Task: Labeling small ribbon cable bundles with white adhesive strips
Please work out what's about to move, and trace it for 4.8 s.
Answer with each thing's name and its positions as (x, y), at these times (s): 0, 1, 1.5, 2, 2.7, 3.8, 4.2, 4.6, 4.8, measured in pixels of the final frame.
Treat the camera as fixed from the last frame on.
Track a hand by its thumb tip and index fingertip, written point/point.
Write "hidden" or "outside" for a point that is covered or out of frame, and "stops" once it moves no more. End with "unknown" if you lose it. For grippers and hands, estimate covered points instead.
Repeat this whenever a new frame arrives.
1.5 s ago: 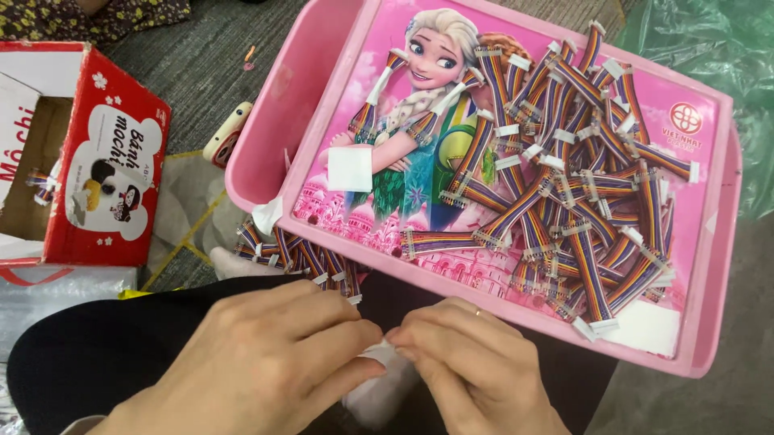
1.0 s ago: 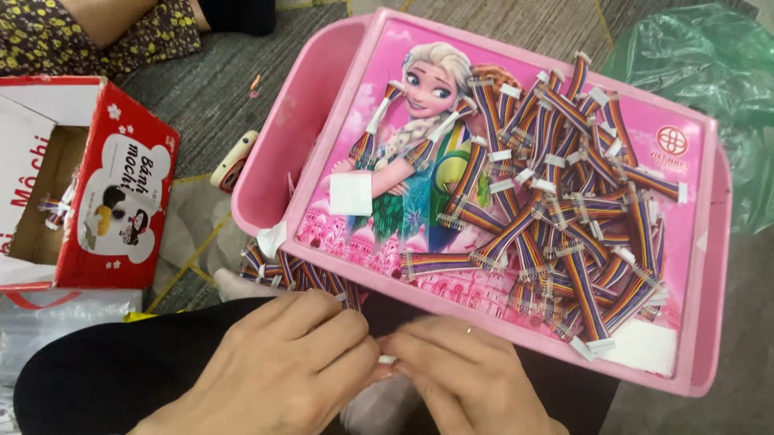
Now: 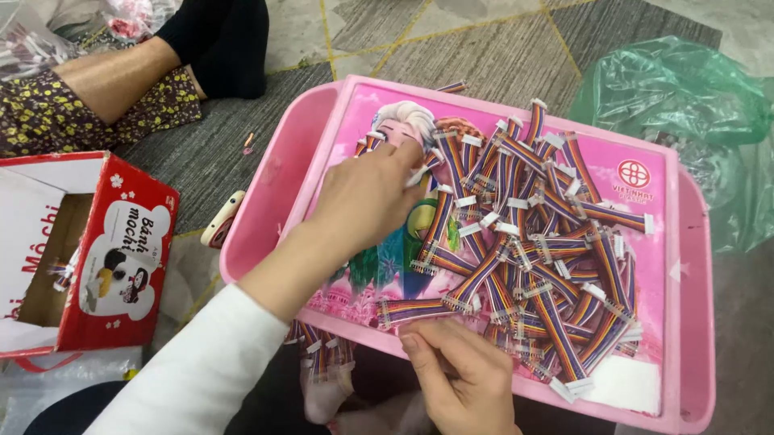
rainbow ribbon cable with white connectors: (356, 236) (352, 172) stops
rainbow ribbon cable with white connectors: (437, 228) (382, 360) (417, 310) (411, 312) (409, 313) (424, 359) (417, 375) (429, 372) (425, 387)
white adhesive strip: (317, 244) (317, 244) (317, 244) (317, 244) (323, 241) (324, 393) (316, 410) (315, 353) (326, 345)
left hand: (417, 190)/(410, 163) (366, 362)/(383, 357) (297, 251)/(298, 241) (310, 222)/(302, 217) (313, 233)/(304, 225) (330, 388)/(315, 362) (312, 388)/(321, 343) (325, 398)/(319, 383) (325, 389)/(318, 377)
right hand: (408, 342)/(404, 333) (396, 361)/(370, 342) (416, 320)/(411, 305) (409, 323)/(405, 307) (407, 322)/(403, 306) (394, 357)/(375, 342) (375, 398)/(371, 393) (378, 378)/(372, 364) (377, 384)/(374, 369)

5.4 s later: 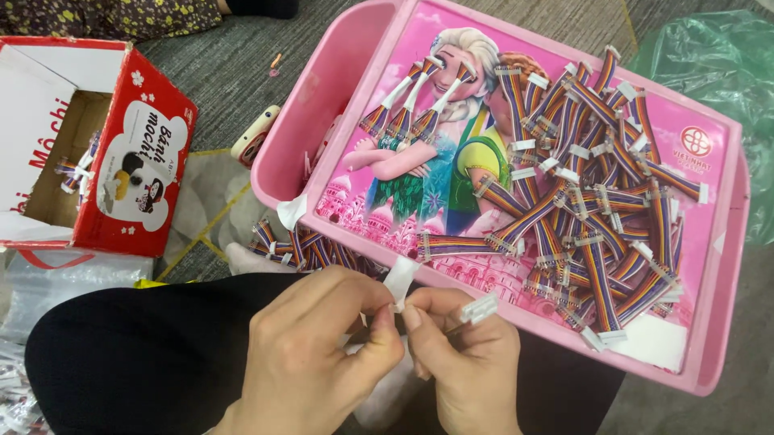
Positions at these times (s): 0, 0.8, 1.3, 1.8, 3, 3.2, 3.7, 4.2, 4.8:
rainbow ribbon cable with white connectors: (449, 330) (444, 300) (443, 305) (509, 300) (423, 311) (409, 315) (401, 338) (442, 298) (430, 291)
white adhesive strip: (400, 280) (391, 294) (385, 307) (449, 300) (405, 204) (404, 201) (401, 205) (392, 300) (387, 313)
white adhesive strip: hidden hidden (340, 281) (312, 214) (343, 234) stops
left hand: (385, 322)/(382, 312) (374, 304)/(375, 308) (320, 272)/(321, 272) (309, 224)/(304, 213) (400, 326)/(381, 225) (390, 315)/(384, 219) (391, 346)/(385, 230) (389, 312)/(382, 306) (381, 325)/(382, 314)
right hand: (412, 322)/(410, 308) (415, 319)/(406, 305) (416, 326)/(412, 319) (480, 313)/(478, 313) (436, 310)/(410, 308) (422, 323)/(392, 295) (413, 355)/(395, 368) (450, 310)/(427, 317) (437, 307)/(421, 290)

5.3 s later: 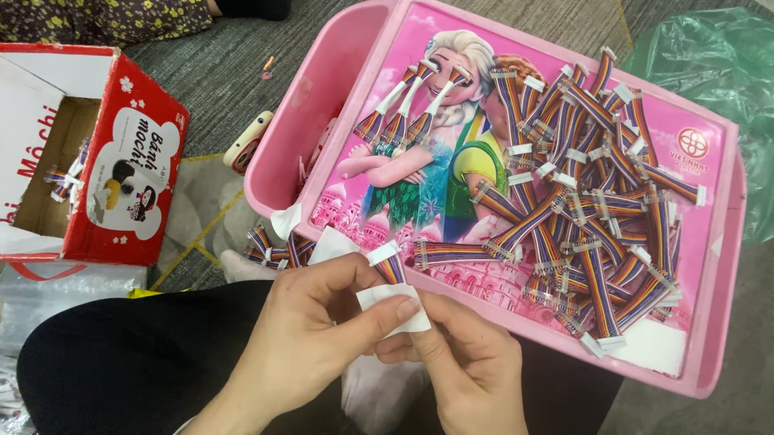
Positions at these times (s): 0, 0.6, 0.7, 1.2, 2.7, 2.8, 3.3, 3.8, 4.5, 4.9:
rainbow ribbon cable with white connectors: (402, 300) (386, 301) (396, 311) (395, 340) (401, 354) (407, 340) (407, 85) (374, 102) stops
rainbow ribbon cable with white connectors: (460, 253) (460, 253) (460, 253) (460, 253) (460, 253) (460, 253) (443, 276) (434, 268) (393, 315) (379, 341)
white adhesive strip: (394, 311) (380, 303) (395, 311) (392, 331) (404, 354) (414, 340) (391, 206) (374, 102) stops
left hand: (401, 312)/(387, 320) (398, 308)/(382, 296) (384, 284)/(388, 252) (379, 356)/(383, 347) (397, 351)/(363, 348) (395, 391)/(411, 305) (433, 99)/(382, 111) (362, 255)/(379, 214) (371, 284)/(391, 232) (362, 364)/(371, 355)
right hand: (414, 327)/(398, 298) (410, 333)/(410, 320) (414, 338)/(414, 324) (412, 361)/(417, 355) (410, 367)/(409, 352) (434, 348)/(413, 346) (451, 294)/(434, 255) (453, 283)/(460, 250) (409, 332)/(370, 343) (393, 362)/(375, 378)

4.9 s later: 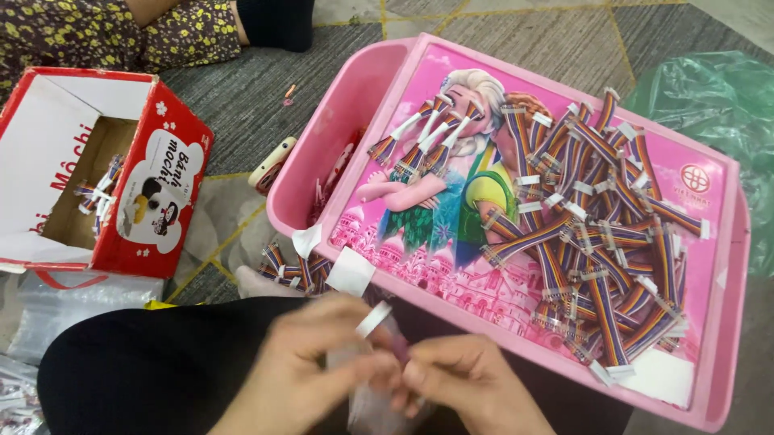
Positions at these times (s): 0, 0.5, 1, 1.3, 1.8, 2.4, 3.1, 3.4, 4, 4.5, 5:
rainbow ribbon cable with white connectors: (399, 348) (428, 330) (414, 346) (419, 319) (409, 314) (423, 330) (408, 363) (399, 354) (406, 369) (441, 155) (431, 137)
white adhesive strip: (351, 272) (384, 303) (374, 362) (399, 354) (397, 330) (403, 310) (406, 363) (399, 353) (406, 369) (441, 155) (431, 137)
left hand: (382, 370)/(391, 362) (367, 329)/(365, 305) (365, 359)/(354, 352) (401, 354)/(395, 352) (409, 328)/(398, 334) (367, 306)/(377, 327) (402, 405)/(389, 373) (391, 359)/(380, 357) (403, 362)/(377, 360) (464, 148)/(429, 168) (598, 228)/(590, 211)
right hand: (409, 371)/(391, 386) (436, 344)/(420, 364) (429, 362)/(406, 370) (427, 343)/(408, 327) (426, 352)/(400, 327) (428, 351)/(431, 337) (426, 368)/(419, 358) (422, 363)/(412, 352) (419, 389)/(410, 360) (462, 353)/(443, 297) (504, 364)/(486, 340)

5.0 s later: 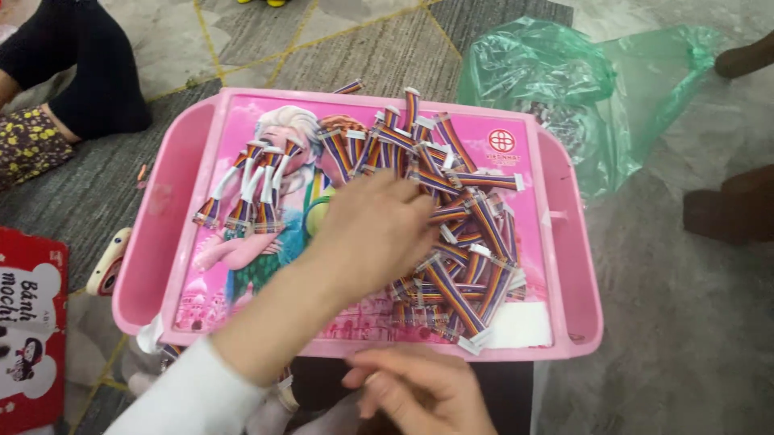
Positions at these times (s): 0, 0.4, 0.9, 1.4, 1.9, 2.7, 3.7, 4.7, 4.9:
rainbow ribbon cable with white connectors: hidden (373, 281) (316, 365) (550, 302) (563, 300) (572, 303) (275, 294) (232, 287) (231, 287)
stack of white adhesive strips: (516, 325) (516, 325) (516, 325) (516, 325) (516, 325) (527, 313) (209, 318) (219, 323) (219, 323)
left hand: (430, 227)/(420, 214) (354, 363)/(367, 336) (312, 354)/(321, 318) (454, 353)/(468, 324) (484, 319)/(487, 302) (510, 314)/(525, 277) (177, 304)/(192, 301) (190, 322)/(184, 306) (203, 322)/(197, 314)
right hand: (375, 384)/(355, 366) (384, 302)/(356, 292) (338, 366)/(318, 399) (549, 322)/(533, 304) (549, 305)/(546, 282) (552, 316)/(541, 309) (294, 329)/(266, 307) (238, 297)/(214, 289) (238, 297)/(214, 289)

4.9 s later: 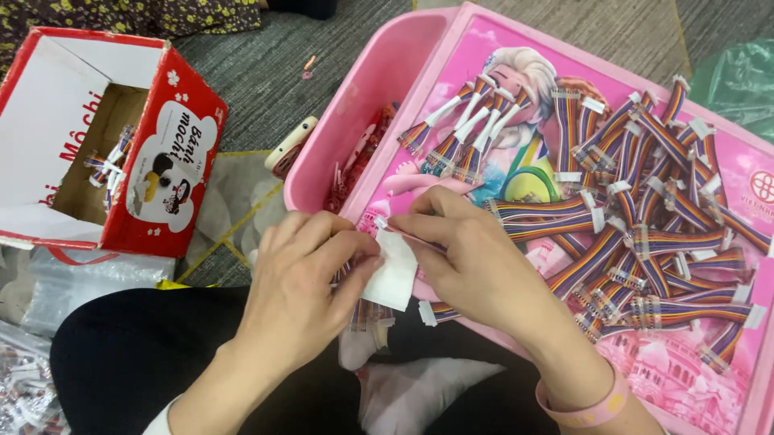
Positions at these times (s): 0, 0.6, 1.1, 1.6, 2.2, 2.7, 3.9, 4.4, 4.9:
rainbow ribbon cable with white connectors: (409, 236) (416, 236) (415, 237) (413, 243) (399, 339) (400, 407) (462, 347) (443, 340) (419, 351)
stack of white adhesive strips: (391, 271) (397, 270) (404, 272) (400, 270) (385, 293) stops
white adhesive strip: hidden hidden hidden hidden (336, 163) (368, 232) (400, 407) (403, 380) (403, 370)
left hand: (376, 264)/(372, 253) (365, 272)/(369, 256) (391, 276)/(385, 257) (399, 317)/(402, 299) (364, 328)/(335, 214) (384, 427)/(370, 267) (381, 394)/(375, 378) (375, 388)/(388, 382) (414, 371)/(394, 388)
right hand: (413, 249)/(389, 231) (417, 246)/(395, 231) (415, 248)/(395, 234) (430, 253)/(393, 233) (389, 350)/(373, 378) (413, 411)/outside (466, 364)/(440, 347) (451, 366)/(435, 339) (433, 390)/(422, 348)

